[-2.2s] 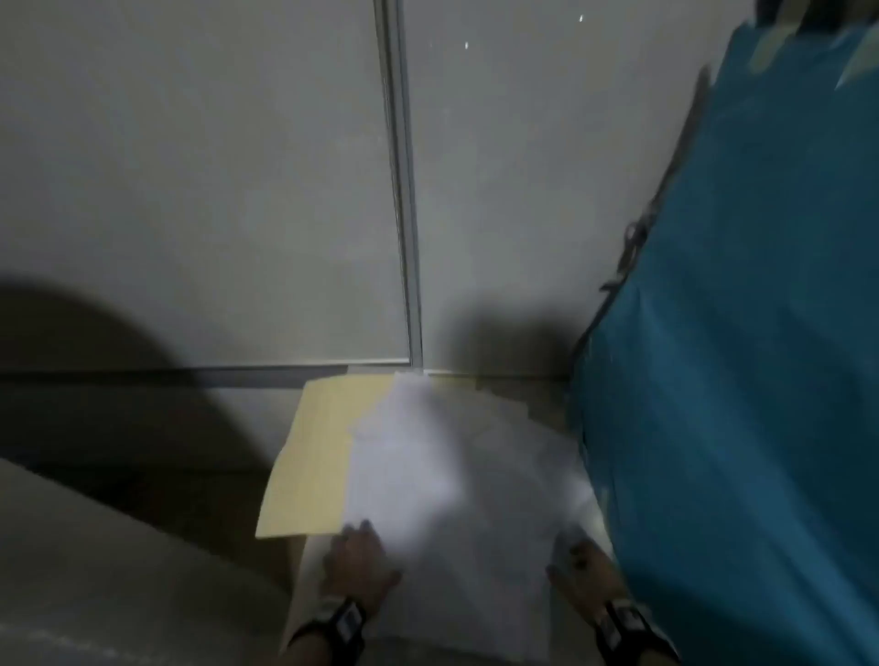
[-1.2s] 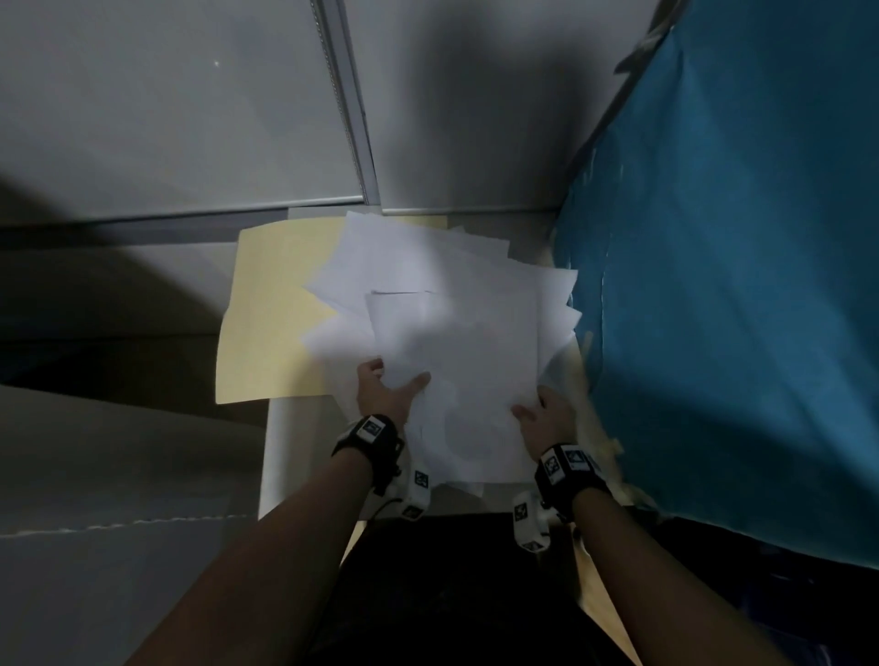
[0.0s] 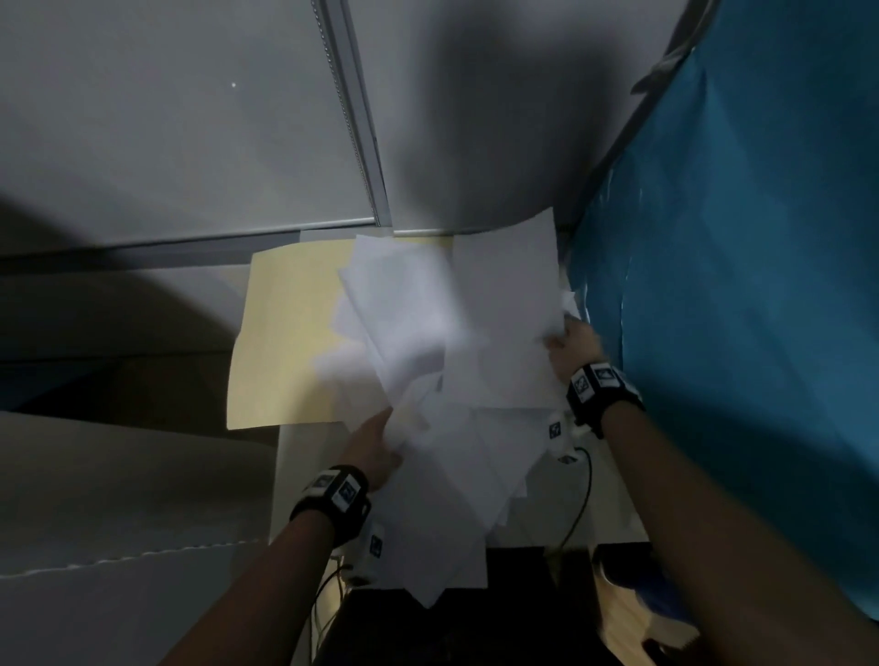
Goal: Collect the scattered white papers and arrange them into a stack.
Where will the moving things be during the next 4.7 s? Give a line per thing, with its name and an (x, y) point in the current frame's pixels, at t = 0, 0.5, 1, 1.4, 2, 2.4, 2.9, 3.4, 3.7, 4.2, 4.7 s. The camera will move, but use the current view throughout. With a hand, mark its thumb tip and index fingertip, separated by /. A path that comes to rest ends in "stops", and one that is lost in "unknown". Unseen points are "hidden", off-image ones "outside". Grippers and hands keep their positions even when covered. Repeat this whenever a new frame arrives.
stack of white papers: (460, 398) (450, 377) (479, 304) (480, 296) (443, 396) (437, 347) (448, 265) (461, 276) (479, 273) (435, 314) (359, 350)
left hand: (402, 454)/(402, 409) (407, 430)/(416, 399) (406, 398)/(397, 401) (399, 409)/(378, 394) (410, 381)/(393, 388) (399, 368)/(391, 362) (371, 286)/(369, 301) (324, 248)/(361, 295) (364, 286)/(364, 223) (416, 338)/(366, 309) (339, 367)/(325, 365)
right hand: (554, 344)/(555, 321) (493, 324)/(508, 306) (556, 233)/(563, 221) (539, 279)/(557, 263) (475, 390)/(483, 367) (486, 354)/(504, 329) (513, 293)/(517, 287) (497, 309)/(509, 299) (490, 313)/(501, 295) (468, 333)/(487, 323) (507, 379)/(535, 363)

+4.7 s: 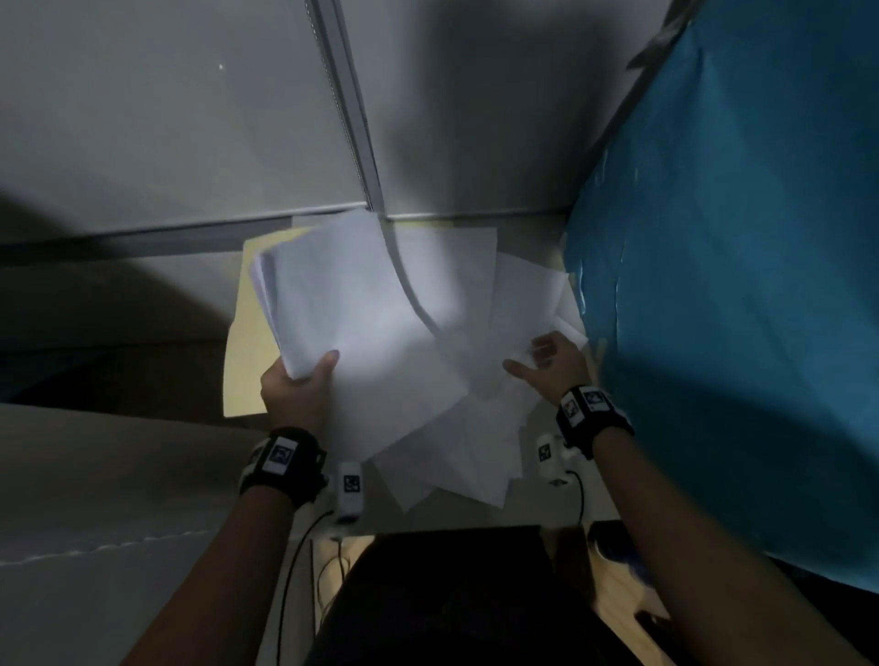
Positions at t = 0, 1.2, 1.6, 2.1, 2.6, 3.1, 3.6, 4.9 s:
stack of white papers: (354, 336) (404, 414) (397, 408) (426, 404) (438, 354) (439, 366) (435, 370) (432, 288)
left hand: (334, 354)/(320, 352) (381, 416)/(362, 403) (374, 412)/(355, 403) (399, 395)/(397, 377) (400, 374)/(391, 377) (405, 416)/(387, 401) (398, 399)/(365, 389) (413, 334)/(362, 303)
right hand: (503, 363)/(531, 347) (461, 317)/(500, 290) (523, 292)/(521, 281) (560, 265)/(558, 281) (491, 397)/(498, 384) (508, 379)/(513, 369) (469, 414)/(482, 384) (470, 312)/(518, 268)

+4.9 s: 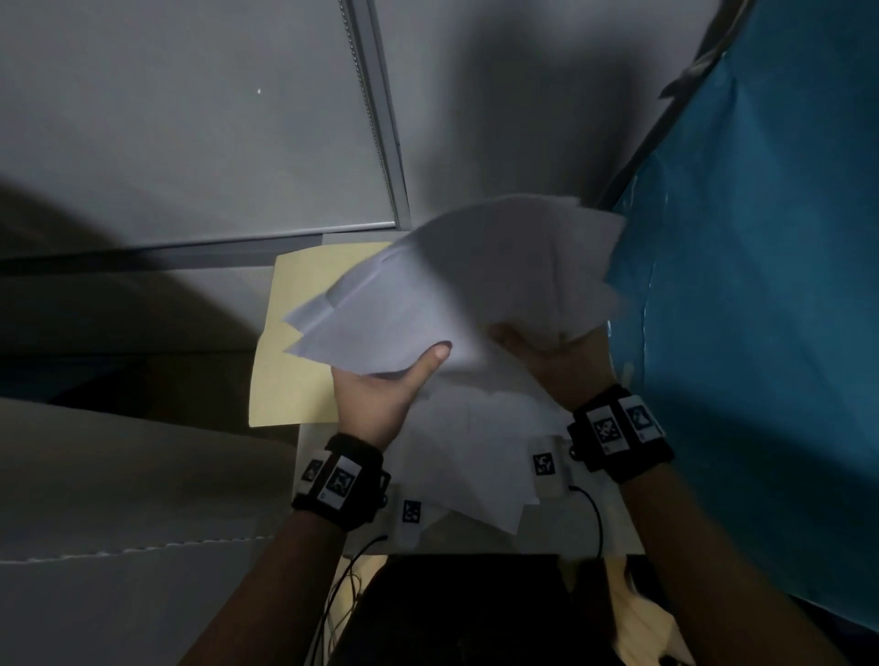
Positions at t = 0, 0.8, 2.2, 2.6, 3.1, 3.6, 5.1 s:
stack of white papers: (460, 309) (450, 343) (437, 425) (438, 433) (451, 428) (457, 419) (460, 419)
left hand: (439, 353)/(390, 321) (430, 376)/(413, 372) (417, 436)/(377, 369) (420, 440)/(411, 410) (379, 401)/(404, 430) (421, 436)/(403, 428) (396, 412)/(403, 416)
right hand: (497, 333)/(546, 292) (474, 385)/(488, 375) (612, 217)/(603, 214) (672, 156)/(670, 181) (563, 324)/(559, 312) (548, 324)/(550, 319) (518, 433)/(520, 422)

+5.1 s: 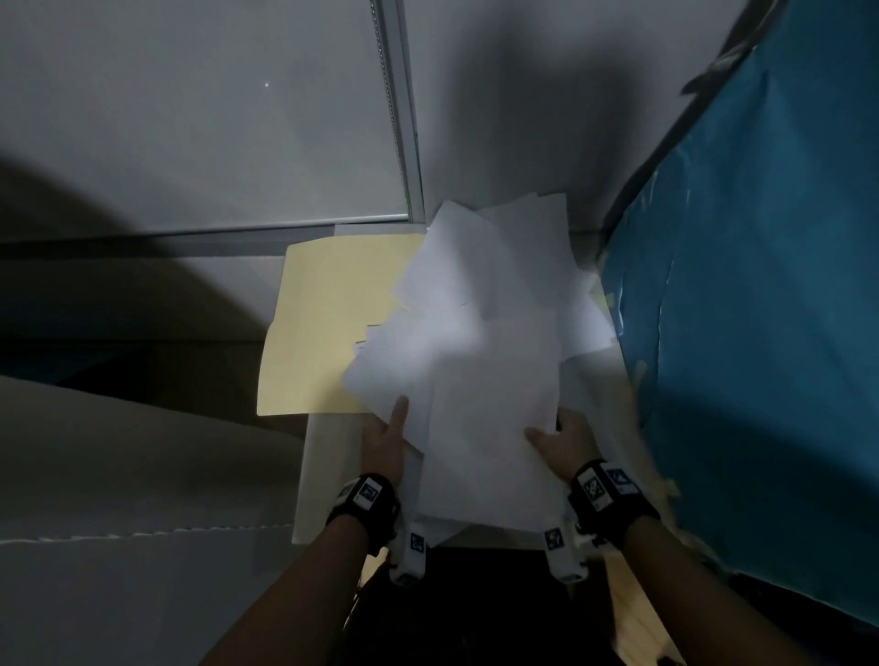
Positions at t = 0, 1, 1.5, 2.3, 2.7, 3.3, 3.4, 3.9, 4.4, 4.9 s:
stack of white papers: (470, 412) (436, 364) (478, 339) (447, 427) (443, 437) (435, 439) (434, 435) (465, 413) (464, 420) (470, 387)
left hand: (407, 403)/(413, 408) (424, 405)/(407, 381) (465, 390)/(437, 357) (431, 424)/(409, 412) (425, 439)/(404, 426) (411, 440)/(397, 430) (411, 431)/(398, 425) (359, 398)/(401, 410) (401, 395)/(402, 397) (424, 417)/(405, 398)
right hand: (528, 428)/(531, 417) (511, 370)/(528, 335) (504, 379)/(540, 331) (544, 310)/(579, 281) (539, 320)/(591, 276) (602, 293)/(605, 281) (632, 266)/(638, 257) (534, 426)/(541, 409) (567, 418)/(566, 420) (519, 371)/(558, 351)

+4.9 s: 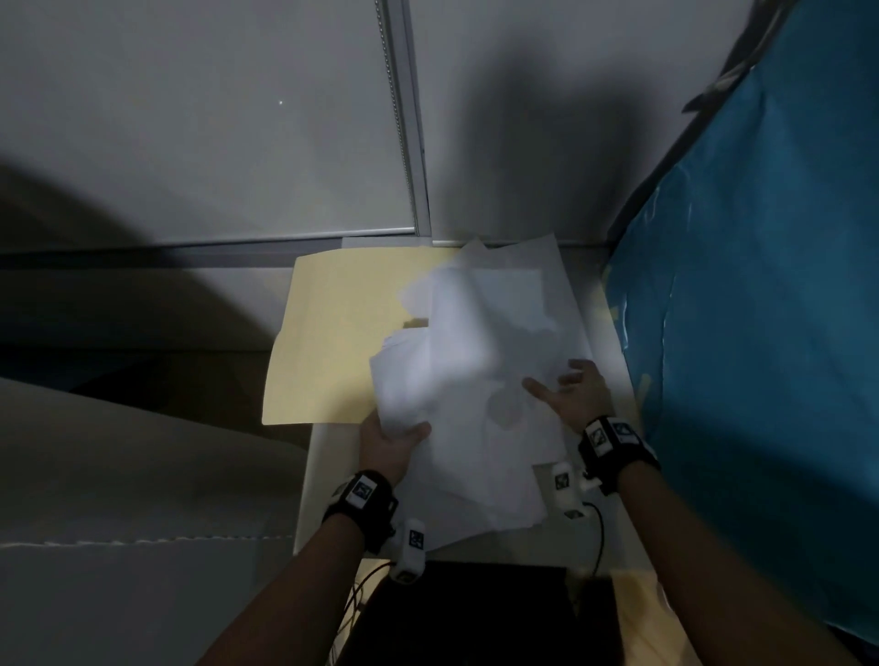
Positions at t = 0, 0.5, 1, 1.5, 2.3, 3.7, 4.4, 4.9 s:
stack of white papers: (474, 398) (461, 405) (438, 445) (447, 445) (479, 390) (480, 283) (501, 321) (487, 332)
left hand: (427, 428)/(409, 409) (440, 414)/(420, 396) (415, 441)/(395, 414) (422, 438)/(399, 409) (419, 418)/(411, 401) (452, 348)/(422, 325) (484, 360)/(455, 321) (463, 380)/(445, 371)
right hand: (522, 383)/(562, 363) (500, 355)/(514, 347) (517, 368)/(564, 335) (515, 371)/(540, 364) (580, 310)/(596, 293) (524, 329)/(550, 287) (512, 349)/(539, 314) (502, 380)/(526, 369)

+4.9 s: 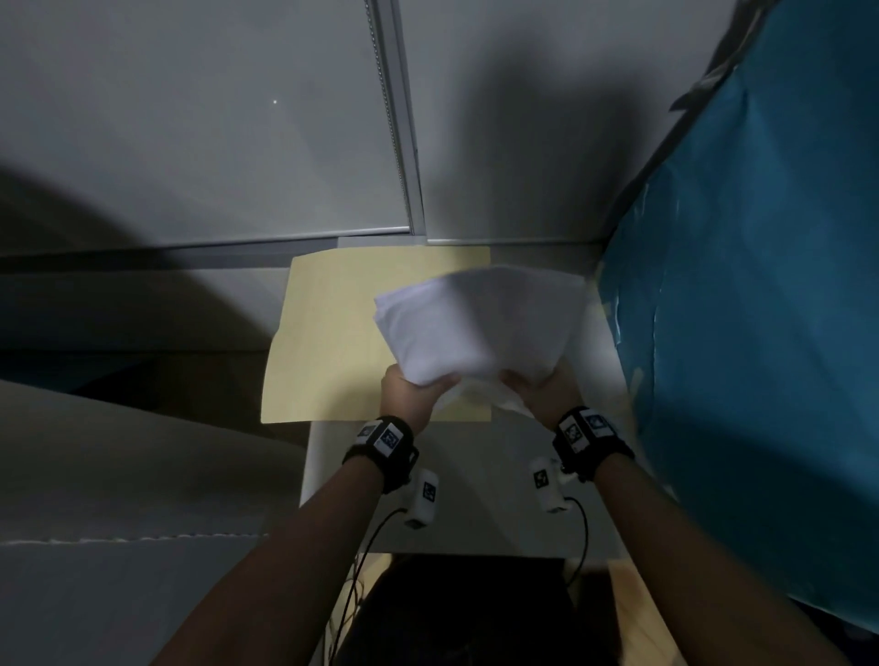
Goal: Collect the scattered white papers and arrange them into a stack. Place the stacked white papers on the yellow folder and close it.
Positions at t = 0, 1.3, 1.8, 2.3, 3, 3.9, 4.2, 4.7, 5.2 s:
stack of white papers: (481, 330) (488, 355) (505, 383) (506, 316) (495, 338) (502, 372) (541, 376) (531, 416) (527, 400)
yellow folder: (382, 334) (382, 334) (382, 334) (382, 334) (382, 334) (430, 380) (465, 425) (468, 423) (461, 409)
left hand: (457, 377)/(439, 368) (429, 370)/(406, 359) (472, 389)/(458, 271) (461, 351)/(442, 338) (464, 368)/(441, 347) (415, 423)/(395, 374) (459, 477)/(436, 413) (410, 447)/(358, 399) (384, 427)/(326, 403)
right hand: (495, 376)/(519, 365) (541, 359)/(566, 345) (547, 364)/(570, 377) (521, 350)/(542, 308) (510, 365)/(530, 352) (572, 371)/(565, 351) (567, 410)/(574, 384) (551, 438)/(582, 409) (566, 406)/(583, 386)

